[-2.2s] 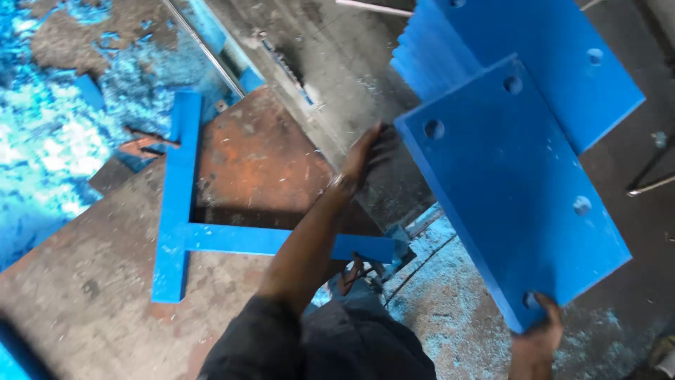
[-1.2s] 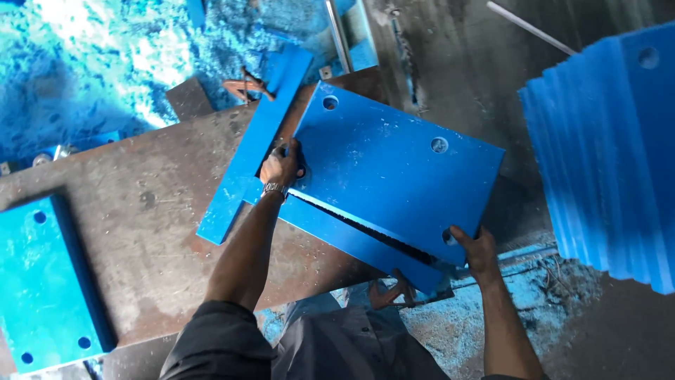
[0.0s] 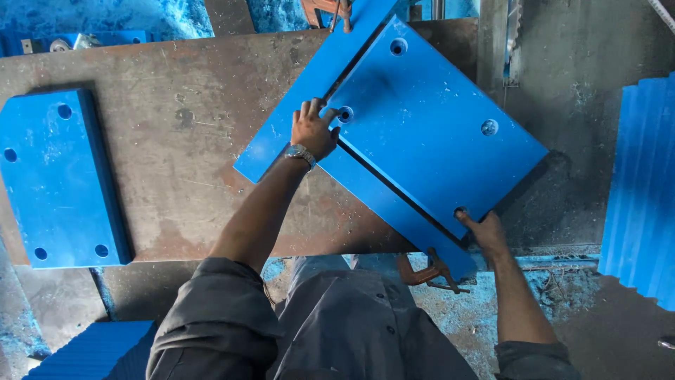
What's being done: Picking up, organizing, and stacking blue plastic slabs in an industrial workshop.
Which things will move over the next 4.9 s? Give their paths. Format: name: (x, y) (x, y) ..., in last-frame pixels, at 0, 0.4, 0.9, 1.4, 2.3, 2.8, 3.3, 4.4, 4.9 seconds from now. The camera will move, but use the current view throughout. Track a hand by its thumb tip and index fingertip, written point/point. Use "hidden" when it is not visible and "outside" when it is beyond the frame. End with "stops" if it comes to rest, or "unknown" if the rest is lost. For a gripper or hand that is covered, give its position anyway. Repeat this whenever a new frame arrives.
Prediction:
left hand: (336, 130)/(335, 112) (340, 132)/(337, 113) (334, 136)/(337, 116) (338, 138)/(336, 119) (328, 170)/(340, 118) (310, 165)/(339, 115) (311, 166)/(337, 116) (315, 162)/(336, 117) (303, 164)/(339, 116)
right hand: (458, 213)/(466, 207) (454, 216)/(470, 228) (452, 215)/(467, 223) (451, 214)/(462, 230) (440, 218)/(467, 200) (397, 222)/(435, 192) (395, 232)/(439, 195) stops

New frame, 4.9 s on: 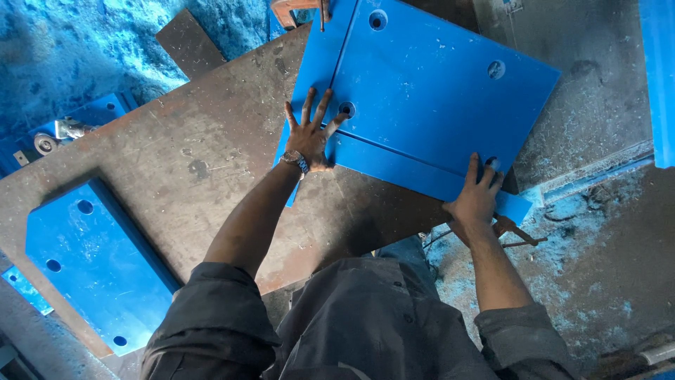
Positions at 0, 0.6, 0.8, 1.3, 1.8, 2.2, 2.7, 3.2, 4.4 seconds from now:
left hand: (329, 173)/(349, 113) (339, 155)/(341, 110) (340, 108)/(310, 66) (342, 110)/(317, 62) (341, 107)/(319, 61) (343, 109)/(319, 65) (347, 105)/(323, 65) (349, 127)/(329, 97) (427, 354)/(424, 346)
right hand: (441, 205)/(476, 151) (441, 203)/(475, 152) (442, 203)/(475, 152) (442, 201)/(479, 150) (439, 199)/(476, 148) (440, 201)/(475, 148) (440, 201)/(476, 150) (414, 240)/(435, 216) (430, 329)/(435, 321)

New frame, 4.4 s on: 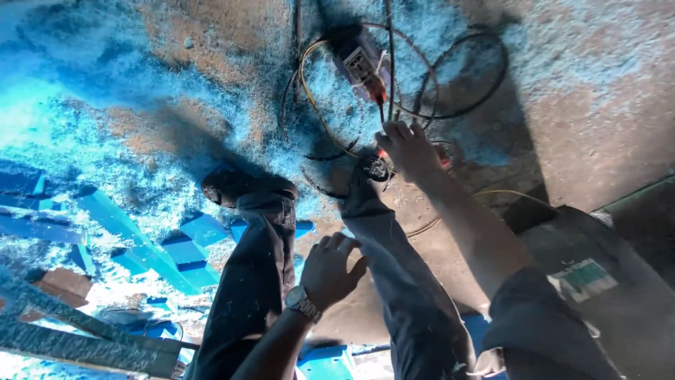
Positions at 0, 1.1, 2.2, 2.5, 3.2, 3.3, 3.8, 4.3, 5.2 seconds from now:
left hand: (364, 261)/(356, 247) (377, 237)/(369, 221) (368, 212)/(358, 195) (369, 209)/(360, 195) (371, 211)/(363, 193) (370, 211)/(361, 193) (370, 211)/(362, 196) (374, 214)/(367, 198) (368, 205)/(361, 188)
right hand: (393, 158)/(379, 137) (397, 93)/(421, 69) (378, 92)/(394, 67) (372, 88)/(389, 63) (367, 78)/(378, 66) (367, 80)/(378, 66) (369, 90)/(376, 63) (368, 85)/(374, 69) (365, 81)/(379, 63)

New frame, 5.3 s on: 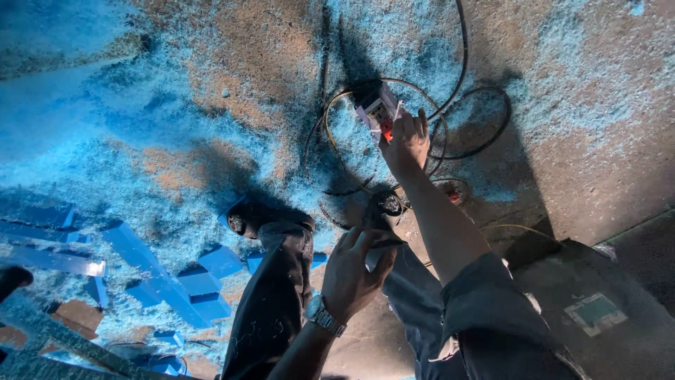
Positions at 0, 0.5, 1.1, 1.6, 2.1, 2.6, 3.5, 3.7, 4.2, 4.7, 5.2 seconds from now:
red electric plug with cord: (389, 131) (385, 131) (349, 88) (349, 88) (349, 88) (349, 88) (349, 88) (349, 88) hidden hidden hidden
rusty sliding saw table with clamped blue guide: hidden hidden (112, 326) (112, 326) (112, 326) (112, 326) outside outside outside outside outside
left hand: (394, 253)/(387, 237) (398, 256)/(390, 237) outside outside outside outside outside outside outside outside outside
right hand: (380, 138)/(397, 119) (379, 133)/(391, 119) (379, 348)/(387, 339) outside unknown

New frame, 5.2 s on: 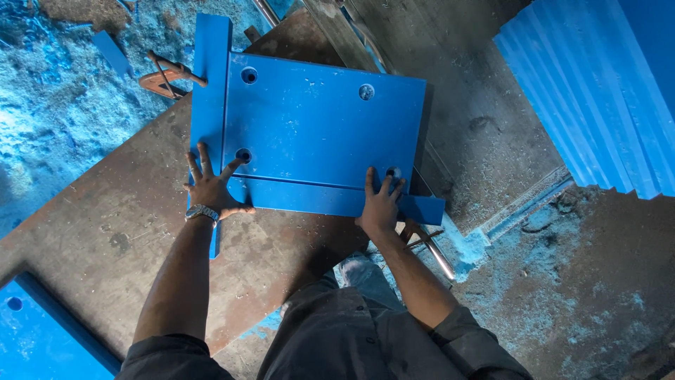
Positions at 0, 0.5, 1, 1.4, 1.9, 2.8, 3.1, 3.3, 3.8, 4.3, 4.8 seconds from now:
blue plastic slab with four holes: (322, 123) (323, 123) (322, 123) (322, 124) (321, 122) (320, 119) (315, 119) (312, 116) (312, 112) (318, 111) (318, 111)
rusty sliding saw table with clamped blue guide: (167, 243) (165, 242) (165, 241) (166, 239) (163, 239) (165, 237) (166, 238) (164, 237) (169, 250) (186, 258) hidden
left hand: (253, 218)/(239, 160) (252, 218)/(240, 160) (253, 217)/(241, 158) (253, 216)/(241, 158) (253, 216)/(240, 157) (254, 215)/(241, 156) (253, 216)/(242, 157) (253, 216)/(242, 156) (321, 284)/(303, 258) (334, 282)/(324, 268) (446, 375)/(442, 368)
right hand: (354, 220)/(371, 167) (355, 220)/(371, 167) (355, 219)/(372, 166) (355, 220)/(371, 167) (354, 218)/(371, 165) (354, 216)/(373, 164) (353, 216)/(372, 165) (353, 213)/(372, 165) (360, 200)/(371, 177) outside/(423, 375) outside

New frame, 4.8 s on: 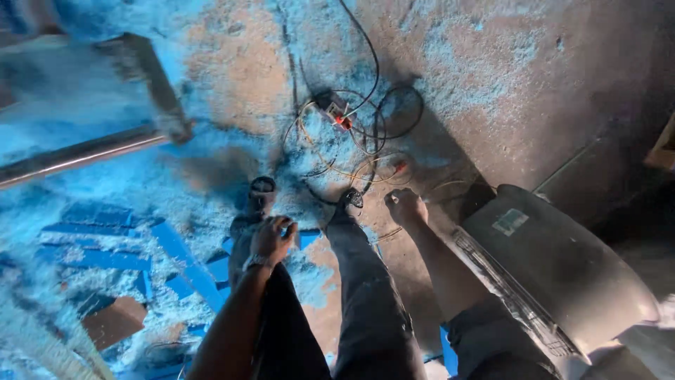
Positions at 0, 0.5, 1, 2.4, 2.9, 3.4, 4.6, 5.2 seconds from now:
red electric plug with cord: (343, 121) (343, 121) (346, 131) (350, 177) (350, 177) hidden hidden hidden
left hand: (295, 222)/(289, 221) (337, 143)/(342, 122) (336, 134)/(342, 124) (280, 297)/(276, 293) outside/(232, 374) outside outside outside
right hand: (385, 199)/(391, 196) (351, 145)/(358, 128) (341, 141)/(344, 127) (375, 264)/(381, 254) (388, 316)/(393, 313) (205, 335)/(216, 313) outside outside

